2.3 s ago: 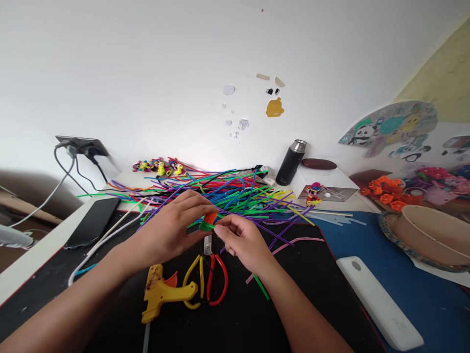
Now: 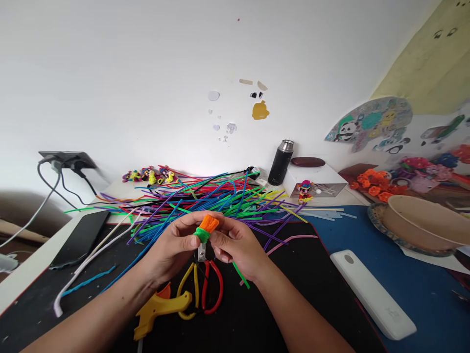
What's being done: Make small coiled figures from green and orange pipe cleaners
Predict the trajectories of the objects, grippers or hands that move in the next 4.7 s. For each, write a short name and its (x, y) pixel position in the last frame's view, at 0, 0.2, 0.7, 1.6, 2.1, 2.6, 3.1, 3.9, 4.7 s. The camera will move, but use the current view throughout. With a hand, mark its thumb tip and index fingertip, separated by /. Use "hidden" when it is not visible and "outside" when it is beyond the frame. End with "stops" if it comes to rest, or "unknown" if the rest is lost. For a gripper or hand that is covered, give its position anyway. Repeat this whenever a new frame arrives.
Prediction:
green and orange coiled pipe cleaner figure: (206, 229) (207, 231) (207, 231) (198, 231) (197, 226) (197, 226) (201, 226) (207, 228) (202, 234)
left hand: (197, 240)/(211, 217) (197, 240)/(214, 219) (206, 251)/(218, 216) (199, 242)/(205, 222) (198, 237)/(203, 219) (197, 236)/(203, 219) (202, 239)/(206, 216) (205, 238)/(216, 216) (206, 242)/(221, 224)

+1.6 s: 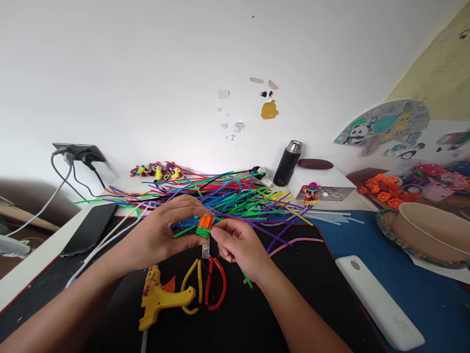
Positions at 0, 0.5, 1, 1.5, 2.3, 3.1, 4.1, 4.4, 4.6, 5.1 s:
green and orange coiled pipe cleaner figure: (205, 227) (204, 223) (204, 223) (208, 223) (215, 226) (209, 231) (207, 229) (205, 225) stops
left hand: (206, 239)/(213, 219) (205, 234)/(210, 216) (204, 233)/(210, 216) (209, 236)/(214, 214) (212, 235)/(223, 214) (212, 239)/(228, 222) (212, 242)/(216, 222) (208, 239)/(213, 217) stops

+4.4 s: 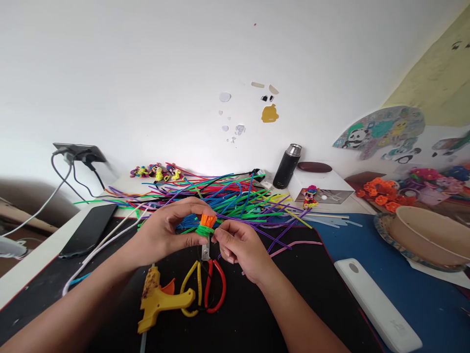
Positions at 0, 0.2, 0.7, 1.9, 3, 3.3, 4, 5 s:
green and orange coiled pipe cleaner figure: (206, 227) (206, 225) (205, 225) (214, 229) (208, 234) (207, 229) (207, 225) (215, 229)
left hand: (209, 241)/(214, 219) (209, 239)/(213, 219) (208, 239)/(213, 217) (207, 239)/(220, 217) (212, 241)/(224, 227) (211, 238)/(217, 222) (208, 237)/(214, 219) (213, 244)/(222, 218)
right hand: (214, 227)/(217, 240) (217, 226)/(220, 240) (218, 224)/(220, 239) (218, 229)/(208, 236) (209, 230)/(209, 242) (212, 227)/(212, 237) (215, 225)/(216, 238) (218, 228)/(211, 238)

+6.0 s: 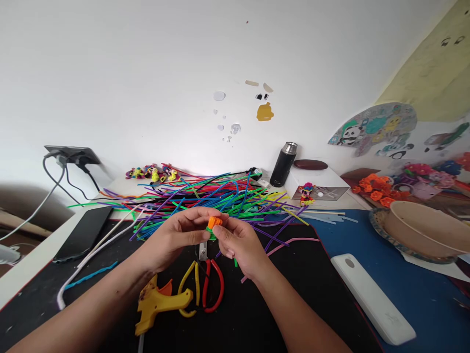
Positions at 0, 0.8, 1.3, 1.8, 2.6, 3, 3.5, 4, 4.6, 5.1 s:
green and orange coiled pipe cleaner figure: (213, 227) (212, 229) (210, 231) (209, 232) (206, 233) (204, 235) (200, 228) (199, 227) (205, 233) (212, 228)
left hand: (212, 235)/(219, 216) (205, 233)/(219, 214) (208, 235)/(221, 215) (204, 239)/(220, 214) (206, 254)/(220, 215) (209, 243)/(217, 229) (204, 242)/(208, 222) (202, 242)/(208, 220) (205, 249)/(215, 225) (212, 240)/(220, 219)
right hand: (213, 225)/(211, 230) (214, 225)/(223, 243) (212, 227)/(209, 235) (212, 227)/(210, 239) (206, 229)/(208, 238) (204, 231)/(204, 242) (209, 227)/(212, 242) (209, 227)/(210, 242) (212, 229)/(208, 242) (216, 223)/(221, 242)

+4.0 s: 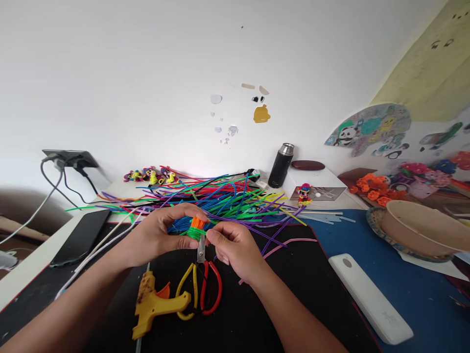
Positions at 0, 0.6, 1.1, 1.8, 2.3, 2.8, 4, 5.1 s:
green and orange coiled pipe cleaner figure: (196, 229) (202, 235) (208, 230) (202, 238) (203, 232) (201, 226) (206, 233) (203, 236)
left hand: (199, 244)/(205, 222) (201, 251)/(212, 226) (208, 242)/(217, 220) (205, 241)/(218, 229) (208, 241)/(214, 224) (206, 238)/(209, 220) (202, 247)/(217, 220) (208, 245)/(219, 227)
right hand: (205, 229)/(207, 244) (208, 231)/(205, 244) (213, 225)/(218, 244) (202, 230)/(201, 241) (204, 228)/(205, 239) (209, 225)/(211, 240) (210, 227)/(205, 240) (203, 230)/(202, 240)

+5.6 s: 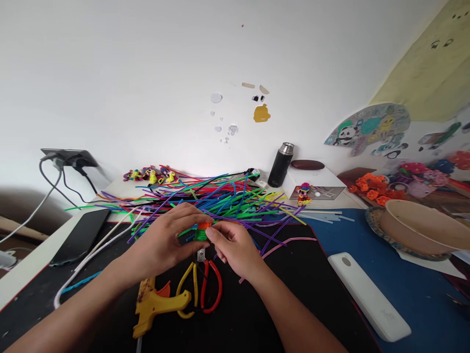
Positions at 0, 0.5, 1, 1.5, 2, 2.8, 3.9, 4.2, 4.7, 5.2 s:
left hand: (207, 239)/(215, 225) (207, 238)/(210, 222) (206, 241)/(208, 224) (207, 242)/(211, 223) (205, 249)/(221, 223) (213, 246)/(218, 216) (206, 243)/(209, 224) (205, 238)/(210, 221) (205, 243)/(211, 220) (203, 250)/(213, 222)
right hand: (203, 227)/(206, 241) (207, 224)/(210, 242) (209, 223)/(210, 240) (210, 224)/(212, 243) (214, 227)/(205, 246) (209, 226)/(209, 240) (209, 224)/(212, 244) (213, 221)/(214, 243) (212, 222)/(213, 243) (213, 227)/(203, 246)

